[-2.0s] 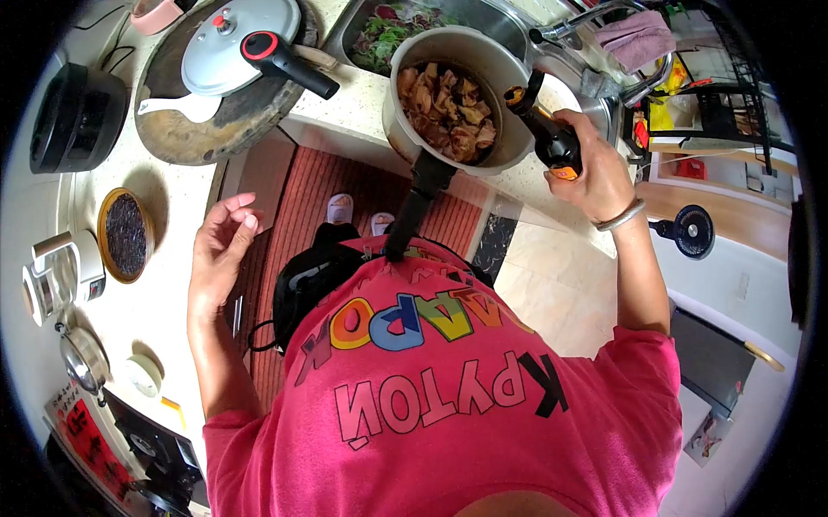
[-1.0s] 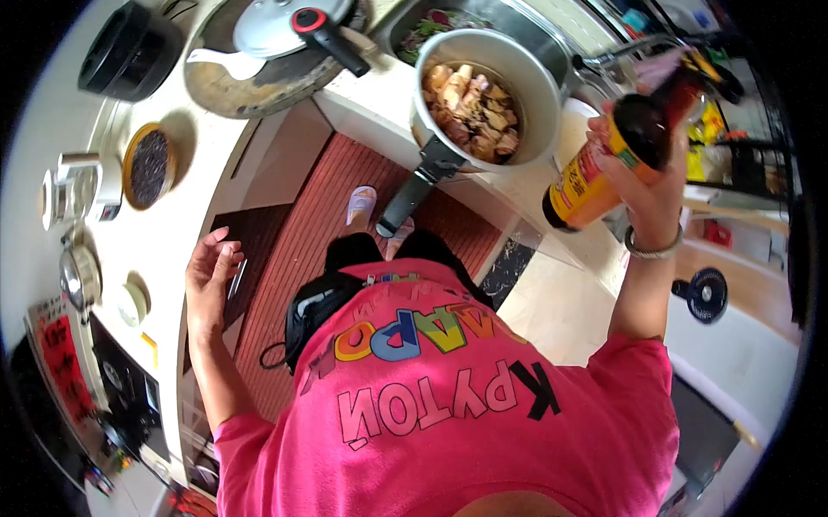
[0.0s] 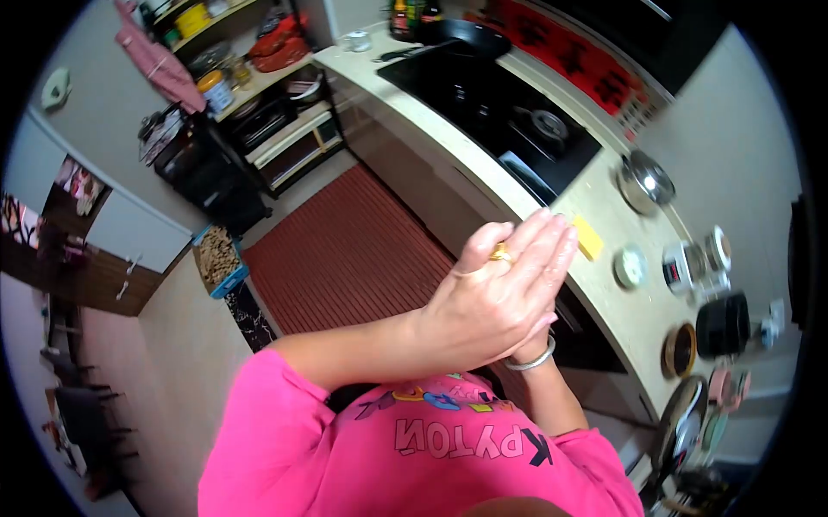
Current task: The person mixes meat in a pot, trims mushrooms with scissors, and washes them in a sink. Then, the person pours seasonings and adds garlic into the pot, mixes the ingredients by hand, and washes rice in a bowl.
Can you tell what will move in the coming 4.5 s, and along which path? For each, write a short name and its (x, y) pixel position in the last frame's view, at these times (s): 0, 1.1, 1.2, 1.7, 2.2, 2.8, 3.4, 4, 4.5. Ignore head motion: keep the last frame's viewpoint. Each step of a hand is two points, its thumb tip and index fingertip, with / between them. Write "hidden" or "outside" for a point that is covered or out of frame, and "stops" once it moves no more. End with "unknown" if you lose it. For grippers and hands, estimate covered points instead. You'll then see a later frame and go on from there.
left hand: (546, 311)/(571, 234) (261, 180)/(261, 188) (259, 167)/(259, 175) (255, 144)/(252, 153) (308, 124)/(303, 130) (412, 195)/(396, 202) (631, 483)/(628, 470) outside outside
right hand: (491, 282)/(523, 257) outside outside (405, 2)/outside (361, 3)/(372, 0) (508, 393)/(519, 395) outside outside (639, 511)/(623, 512)

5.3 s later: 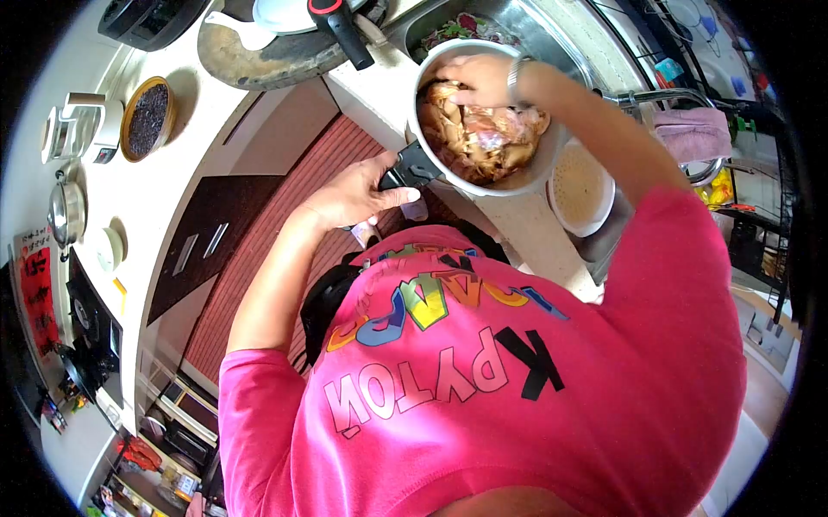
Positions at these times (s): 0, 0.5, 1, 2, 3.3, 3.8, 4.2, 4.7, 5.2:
left hand: (420, 193)/(408, 173) (423, 194)/(393, 163) (429, 200)/(399, 166) (431, 198)/(406, 172) (445, 191)/(411, 170) (437, 191)/(410, 167) (441, 189)/(408, 166) (439, 200)/(410, 171) (451, 205)/(429, 193)
right hand: (453, 108)/(448, 88) (451, 177)/(450, 177) (486, 119)/(503, 108) (494, 185)/(475, 169) (437, 96)/(440, 115) (488, 152)/(469, 133) (427, 114)/(441, 106) (540, 173)/(516, 159) (487, 150)/(457, 103)

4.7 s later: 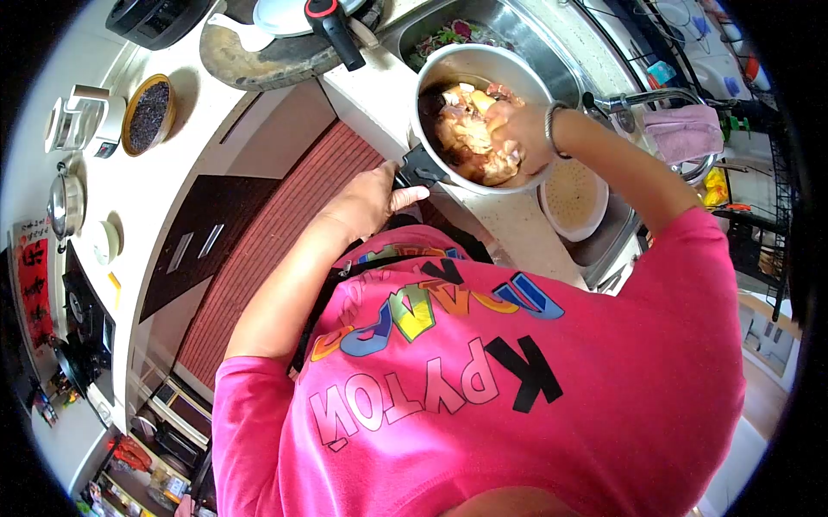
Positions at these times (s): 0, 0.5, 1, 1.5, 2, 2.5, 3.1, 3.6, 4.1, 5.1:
pile of raw meat pieces: (477, 132) (465, 117) (469, 121) (469, 121) (469, 121) (469, 121) (471, 130) (464, 128) (462, 126) (467, 137)
small pale green bowl: (105, 242) (105, 242) (105, 242) (103, 212) (446, 66) (517, 99) (296, 30) (135, 154) (130, 215) (127, 210)
bunch of peeled white garlic cloves: hidden hidden (99, 241) (108, 209) (436, 65) (482, 144) (469, 133) (469, 133) (469, 133) (477, 150)
left hand: (426, 195)/(398, 169) (436, 199)/(416, 190) (103, 254)/(124, 254) (103, 236)/(104, 225) (412, 58)/(421, 25) (480, 99)/(513, 67) (289, 68)/(259, 34) (138, 183)/(137, 169) (129, 228)/(143, 224) (417, 214)/(403, 188)
right hand: (528, 171)/(504, 158) (476, 150)/(447, 104) (475, 130)/(472, 121) (480, 121)/(473, 94) (501, 100)/(491, 97) (498, 137)/(493, 129) (500, 102)/(480, 89) (470, 94)/(475, 87) (460, 95)/(470, 81) (433, 90)/(425, 123)

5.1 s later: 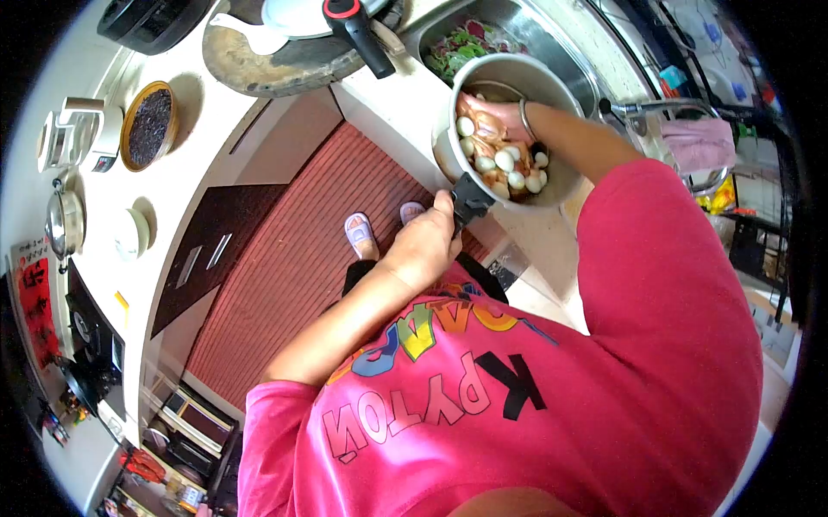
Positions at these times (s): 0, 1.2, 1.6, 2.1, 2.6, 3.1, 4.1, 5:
pile of raw meat pieces: (499, 150) (506, 163) (503, 141) (500, 143) (499, 152) (493, 136) (490, 145) (526, 151)
bunch of peeled white garlic cloves: (506, 162) (487, 176) (515, 169) (498, 170) (500, 137) (500, 107) (507, 152) hidden
left hand: (456, 234)/(441, 207) (459, 237)/(445, 201) (460, 236)/(449, 208) (462, 242)/(449, 203) (465, 242)/(448, 209) (465, 240)/(449, 205) (434, 232)/(436, 187) (595, 179)/(590, 179)
right hand: (462, 100)/(452, 133) (457, 172)/(468, 176) (555, 150)/(544, 137) (482, 116)/(503, 114) (464, 109)/(457, 117) (527, 179)/(488, 152) (619, 169)/(615, 159) (591, 187)/(588, 189)

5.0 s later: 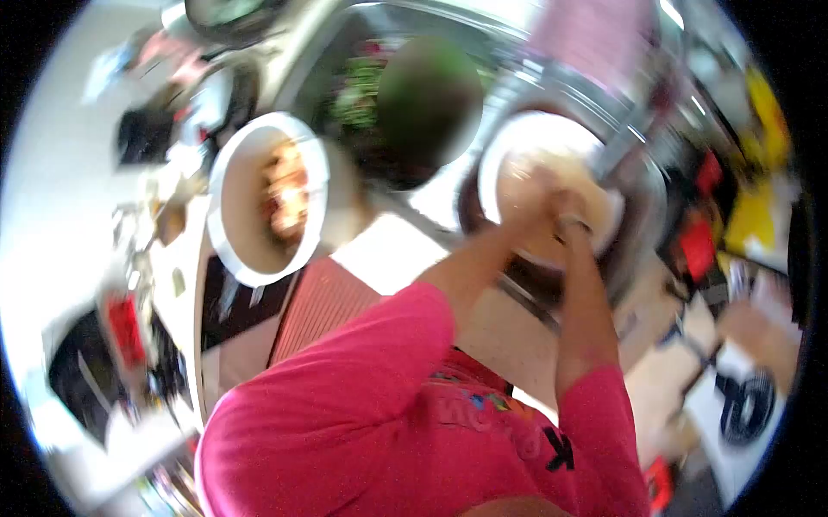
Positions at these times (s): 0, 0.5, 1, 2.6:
left hand: (546, 172)/(551, 173) (525, 180)/(537, 155) (123, 218)/(126, 188) (276, 377)/(282, 375)
right hand: (560, 184)/(563, 188) (517, 197)/(525, 181) (517, 150)/(519, 131) (552, 141)/(532, 118)

